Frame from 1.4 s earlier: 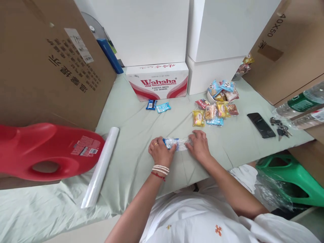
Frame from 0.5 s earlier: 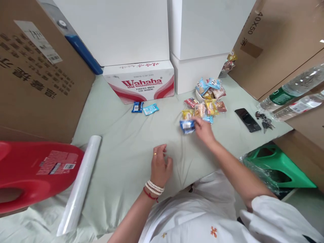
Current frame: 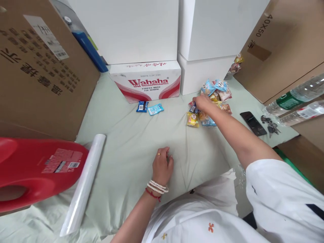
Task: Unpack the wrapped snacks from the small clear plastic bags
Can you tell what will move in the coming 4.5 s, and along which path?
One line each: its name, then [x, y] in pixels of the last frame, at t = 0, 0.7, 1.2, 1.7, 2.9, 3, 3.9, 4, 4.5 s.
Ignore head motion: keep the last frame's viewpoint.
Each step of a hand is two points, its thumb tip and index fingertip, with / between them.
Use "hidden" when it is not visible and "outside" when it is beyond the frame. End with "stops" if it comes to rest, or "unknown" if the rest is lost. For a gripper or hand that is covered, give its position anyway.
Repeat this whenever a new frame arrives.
roll of clear plastic wrap: [85, 183] [85, 183] [88, 173] hidden [161, 163] [160, 163] [150, 167] [151, 167] [161, 162]
left hand: [169, 157]/[170, 149] [164, 158]/[169, 153] [90, 197]/[83, 191] unknown
right hand: [197, 105]/[194, 104] [186, 139]/[181, 140] [192, 154]/[183, 149] [192, 154]/[185, 149] [166, 156]/[171, 165] [169, 153]/[172, 160] [170, 159]/[172, 160] [167, 159]/[168, 159] [166, 157]/[168, 158]

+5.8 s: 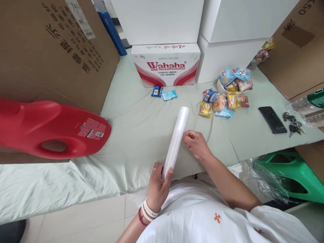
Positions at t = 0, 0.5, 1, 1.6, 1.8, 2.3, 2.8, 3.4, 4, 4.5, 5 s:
roll of clear plastic wrap: [175, 144] [175, 147] [179, 146] [175, 147] [174, 147] [168, 147] [172, 145] [172, 147] [172, 146] [170, 145] [173, 145]
left hand: [170, 168]/[169, 169] [164, 167]/[168, 173] [168, 165]/[170, 172] [164, 166]/[167, 173] [165, 166]/[168, 174] [160, 163]/[164, 173] [166, 166]/[167, 172] stops
right hand: [182, 137]/[184, 139] [182, 139]/[184, 140] [185, 138]/[188, 141] [183, 135]/[185, 141] [180, 136]/[184, 141] [176, 138]/[176, 138] [178, 140]/[181, 143] [179, 141]/[179, 143] [180, 144]/[182, 145] [175, 140]/[176, 141] [178, 141]/[182, 143]

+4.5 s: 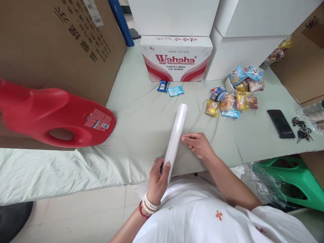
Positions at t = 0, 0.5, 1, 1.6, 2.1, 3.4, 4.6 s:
right hand: [181, 138]/[181, 139] [184, 139]/[187, 141] [184, 138]/[188, 140] [184, 140]/[187, 141] [183, 138]/[185, 141] [183, 140]/[185, 141] [182, 140]/[182, 141]

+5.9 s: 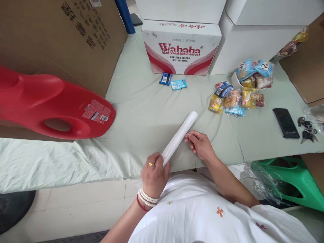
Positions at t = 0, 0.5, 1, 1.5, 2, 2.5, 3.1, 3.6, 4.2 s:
roll of clear plastic wrap: [176, 142] [177, 142] [177, 144] [179, 144] [173, 147] [174, 142] [175, 142] [176, 144] [167, 146]
left hand: [166, 160]/[165, 159] [165, 161]/[168, 161] [170, 164]/[170, 165] [173, 166]/[176, 168] [177, 145]/[172, 141] [179, 144]/[176, 143] [179, 142]/[174, 142] [178, 144]/[181, 143] [168, 138]/[167, 139]
right hand: [186, 134]/[186, 137] [181, 136]/[186, 142] [184, 138]/[186, 141] [184, 138]/[188, 140] [181, 138]/[184, 139] [189, 139]/[192, 140] [182, 143]/[184, 145] [189, 134]/[185, 136] [196, 129]/[196, 136]

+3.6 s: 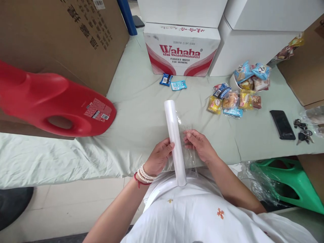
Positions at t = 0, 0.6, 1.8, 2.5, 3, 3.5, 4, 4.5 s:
roll of clear plastic wrap: [175, 142] [165, 145] [155, 138] [135, 129] [138, 134] [139, 132] [139, 133] [145, 131]
left hand: [177, 143]/[180, 142] [167, 137]/[166, 138] [165, 137]/[157, 133] [147, 121]/[143, 123] [143, 124]/[136, 124] [149, 126]/[139, 116] [142, 131]/[136, 121] [151, 133]/[139, 122]
right hand: [187, 133]/[184, 136] [194, 128]/[194, 135] [218, 119]/[217, 125] [211, 113]/[212, 120] [203, 116]/[205, 122] [203, 119]/[205, 123] [204, 118]/[205, 124] [223, 109]/[219, 113]

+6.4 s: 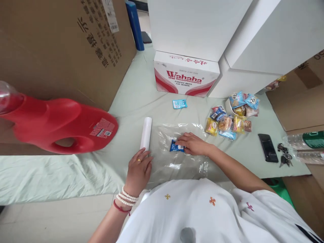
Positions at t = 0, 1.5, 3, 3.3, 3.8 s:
blue snack packet wrapped in clear plastic: [218, 114] [206, 141] [183, 135] [188, 131] [198, 130]
dark blue snack packet: [177, 146] [189, 149] [189, 149] [189, 149] hidden
left hand: [150, 161]/[154, 159] [203, 134]/[204, 141] [184, 123]/[180, 129] [178, 121]/[183, 124] [195, 131]/[194, 127]
right hand: [185, 149]/[175, 144] [217, 139]/[215, 141] [209, 141]/[207, 138] [195, 137]/[196, 133] [208, 131]/[206, 127]

